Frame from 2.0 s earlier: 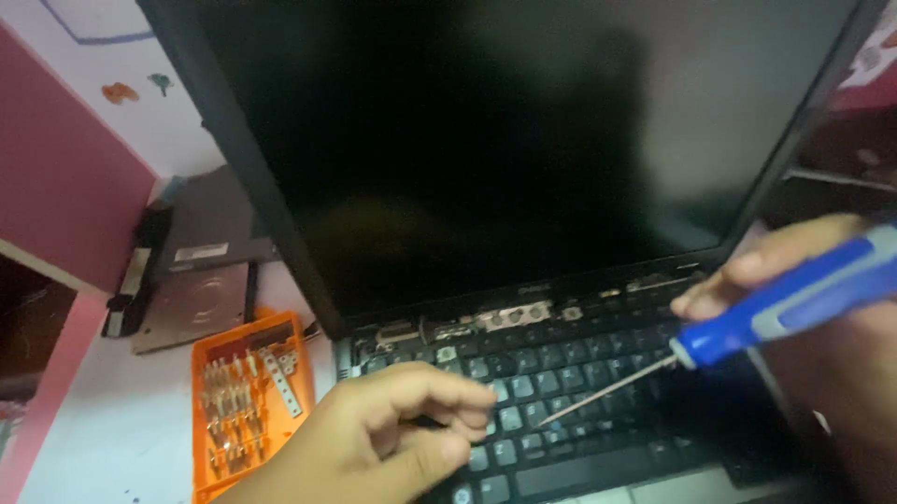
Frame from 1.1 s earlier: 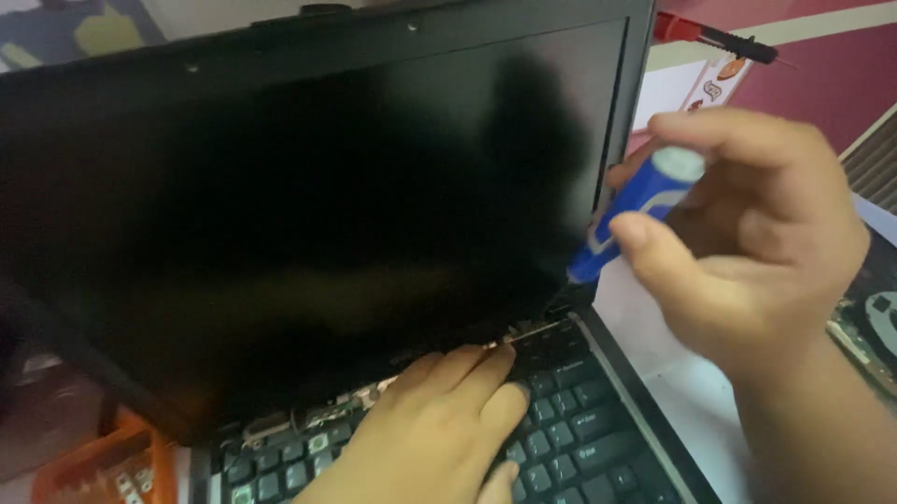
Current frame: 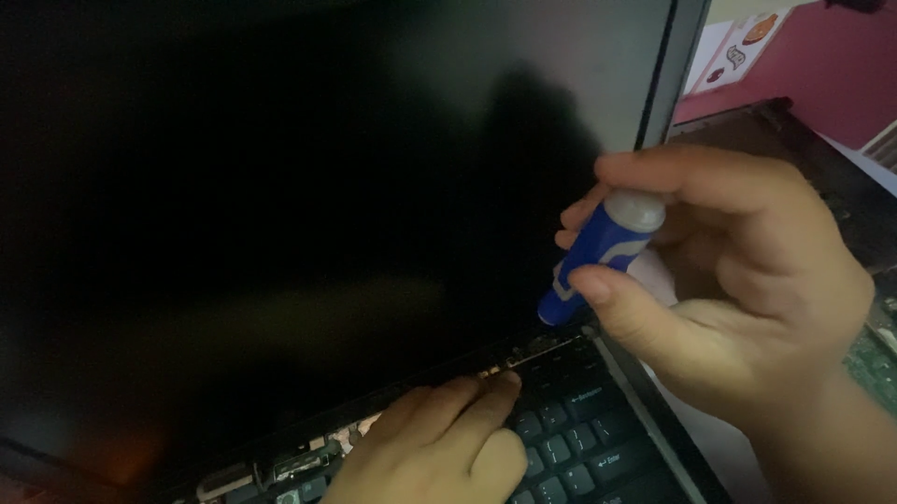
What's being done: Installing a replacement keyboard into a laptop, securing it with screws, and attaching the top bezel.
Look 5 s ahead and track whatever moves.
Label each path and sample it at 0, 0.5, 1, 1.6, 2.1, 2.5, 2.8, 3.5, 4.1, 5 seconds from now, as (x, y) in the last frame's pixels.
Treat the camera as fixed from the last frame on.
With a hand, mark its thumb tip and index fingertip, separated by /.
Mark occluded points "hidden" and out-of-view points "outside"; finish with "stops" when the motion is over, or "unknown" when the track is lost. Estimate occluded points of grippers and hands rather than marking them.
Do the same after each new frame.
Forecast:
blue-handled screwdriver: (584, 273) (555, 282) (542, 290) (550, 293) (567, 277) (554, 289) (562, 274) (566, 280) (551, 284) (523, 280)
left hand: (500, 442)/(514, 383) (509, 470)/(509, 427) outside/(501, 456) outside/(503, 455) outside/(506, 455) outside/(511, 454) outside/(509, 458) outside/(507, 453) outside/(511, 457) outside/(509, 458)
right hand: (572, 274)/(625, 161) (589, 269)/(587, 193) (573, 284)/(588, 234) (545, 319)/(609, 268) (534, 325)/(612, 269) (537, 342)/(605, 269) (539, 330)/(618, 253) (550, 344)/(632, 265) (554, 321)/(608, 271) (490, 338)/(558, 289)

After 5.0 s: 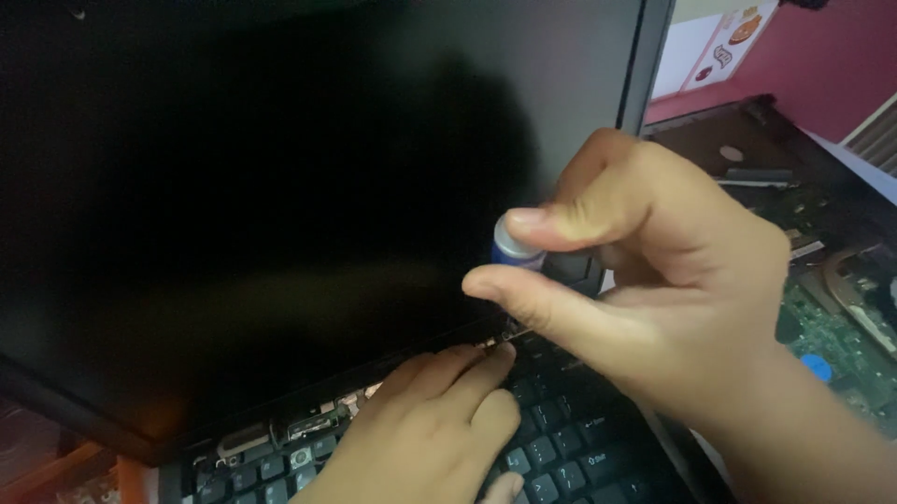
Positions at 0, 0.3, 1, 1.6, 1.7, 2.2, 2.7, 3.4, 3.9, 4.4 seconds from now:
blue-handled screwdriver: (514, 258) (522, 270) (536, 250) (619, 294) (630, 300) stops
left hand: (514, 489)/(500, 417) (513, 484)/(502, 419) (511, 485)/(504, 415) (586, 488)/(583, 366) (609, 477)/(599, 356) (611, 474)/(604, 353) (612, 482)/(606, 369) outside/(294, 479) outside/(288, 472) outside/(314, 469)
right hand: (476, 282)/(531, 234) (520, 257)/(547, 217) (515, 248)/(560, 212) (670, 175)/(654, 178) (632, 189)/(631, 197) (660, 181)/(633, 198) (677, 169)/(652, 182) (626, 256)/(619, 243) (544, 451)/(519, 366) outside/(430, 411)

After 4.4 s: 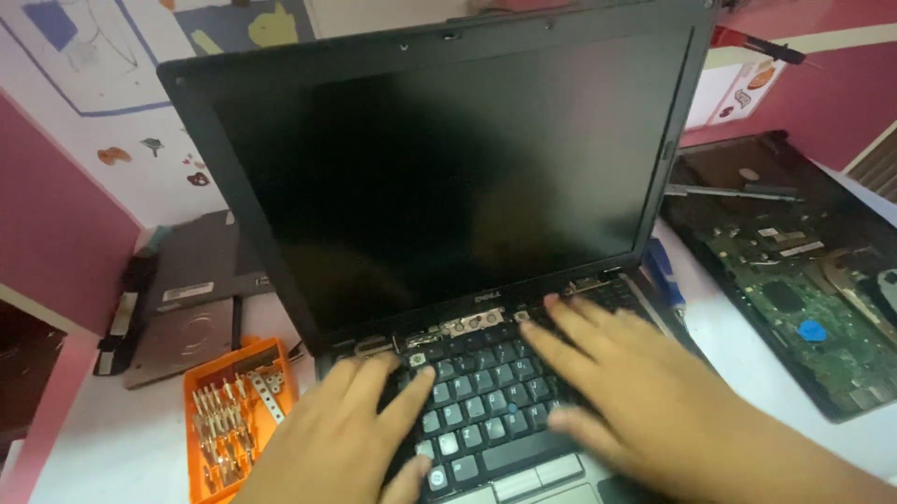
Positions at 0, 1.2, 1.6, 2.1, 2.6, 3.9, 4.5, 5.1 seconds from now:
silver bezel strip with buttons: (676, 189) (676, 189) (676, 189) (676, 189) (676, 189) (801, 187) (859, 219) (498, 395)
left hand: (444, 467)/(435, 370) (379, 469)/(383, 420) (351, 443)/(356, 398) (340, 403)/(349, 396) (326, 347)/(310, 348) (339, 350)/(329, 351) (368, 371)/(358, 361) (383, 416)/(386, 384)
right hand: (550, 416)/(529, 329) (658, 440)/(630, 353) (665, 448)/(637, 354) (671, 427)/(642, 357) (839, 347)/(823, 298) (670, 175)/(663, 190) (887, 249)/(854, 238) (516, 415)/(483, 377)

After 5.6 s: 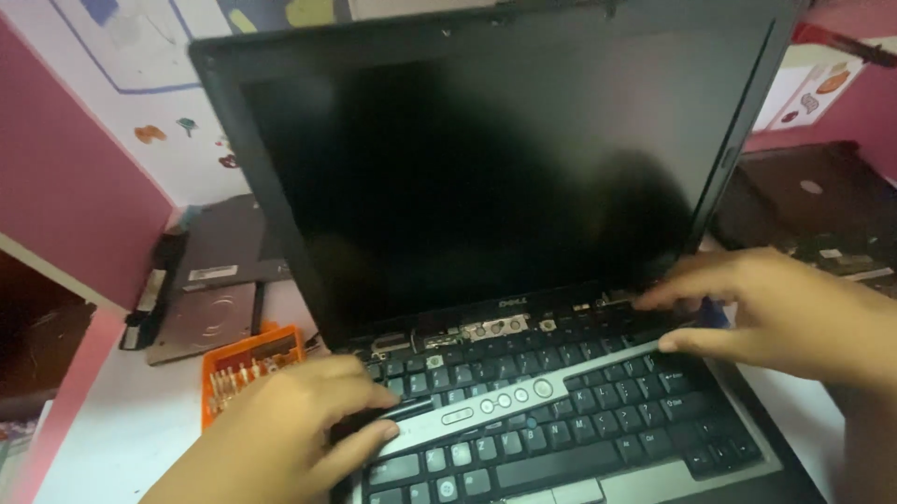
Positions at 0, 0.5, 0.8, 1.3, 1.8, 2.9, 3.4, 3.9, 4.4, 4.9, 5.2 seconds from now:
silver bezel strip with buttons: (547, 388) (545, 369) (538, 358) (554, 357) (529, 353) (516, 353) (516, 353) (514, 345) (515, 342) (516, 338) (520, 334)
left hand: (391, 433)/(401, 409) (390, 392)/(384, 375) (373, 366)/(364, 353) (354, 364)/(336, 380) (337, 348)/(342, 307) (357, 352)/(347, 307) (358, 345)/(341, 305) (360, 352)/(325, 336) (371, 345)/(335, 324) (369, 348)/(316, 340) (371, 345)/(329, 315)
right hand: (668, 346)/(638, 308) (674, 349)/(664, 329) (699, 342)/(683, 319) (703, 334)/(709, 325) (679, 331)/(675, 323) (651, 345)/(641, 330) (650, 339)/(642, 331) (640, 328)/(631, 314) (640, 318)/(628, 304) (635, 314)/(624, 301) (642, 310)/(633, 294)

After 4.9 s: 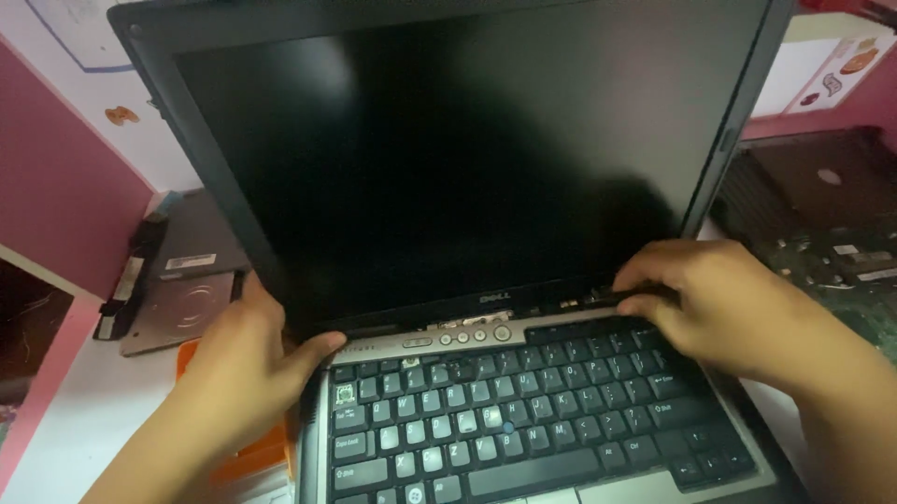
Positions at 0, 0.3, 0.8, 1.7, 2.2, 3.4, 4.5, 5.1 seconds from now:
silver bezel strip with buttons: (496, 333) (498, 329) (499, 335) (495, 335) (471, 338) (453, 336) (502, 324) (507, 325)
left hand: (342, 341)/(287, 332) (343, 338)/(301, 305) (349, 335)/(287, 300) (365, 337)/(317, 292) (356, 340)/(325, 293) (339, 338)/(328, 278) (306, 316)/(318, 283) (305, 319)/(324, 281)
right hand: (627, 308)/(616, 294) (634, 304)/(626, 287) (634, 324)/(627, 310) (630, 315)/(622, 298) (468, 352)/(490, 334) (373, 313)/(384, 291) (426, 347)/(432, 338) (453, 366)/(459, 326)

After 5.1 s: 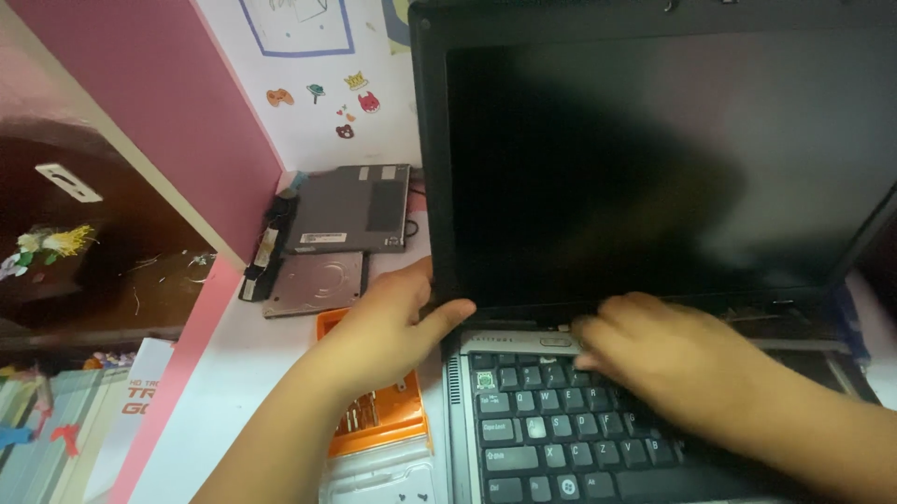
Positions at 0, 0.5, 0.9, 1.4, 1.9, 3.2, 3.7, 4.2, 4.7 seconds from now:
silver bezel strip with buttons: (645, 339) (630, 342) (630, 338) (641, 365) (626, 367) (623, 360) (634, 357) (647, 356) (642, 360)
black Dell laptop: (638, 283) (638, 283) (624, 281) (630, 306) (619, 305) stops
left hand: (472, 308)/(476, 274) (502, 332)/(478, 284) (500, 330)/(479, 285) (506, 370)/(488, 329) (511, 365)/(491, 316) (511, 367)/(488, 330) (512, 370)/(493, 354) (512, 366)/(491, 327) (508, 346)/(499, 314)
right hand: (584, 372)/(587, 334) (616, 369)/(597, 328) (606, 362)/(584, 335) (620, 402)/(648, 370) (606, 395)/(611, 367) (613, 381)/(628, 361) (634, 376)/(641, 357) (817, 334)/(817, 318) (805, 340)/(809, 324)

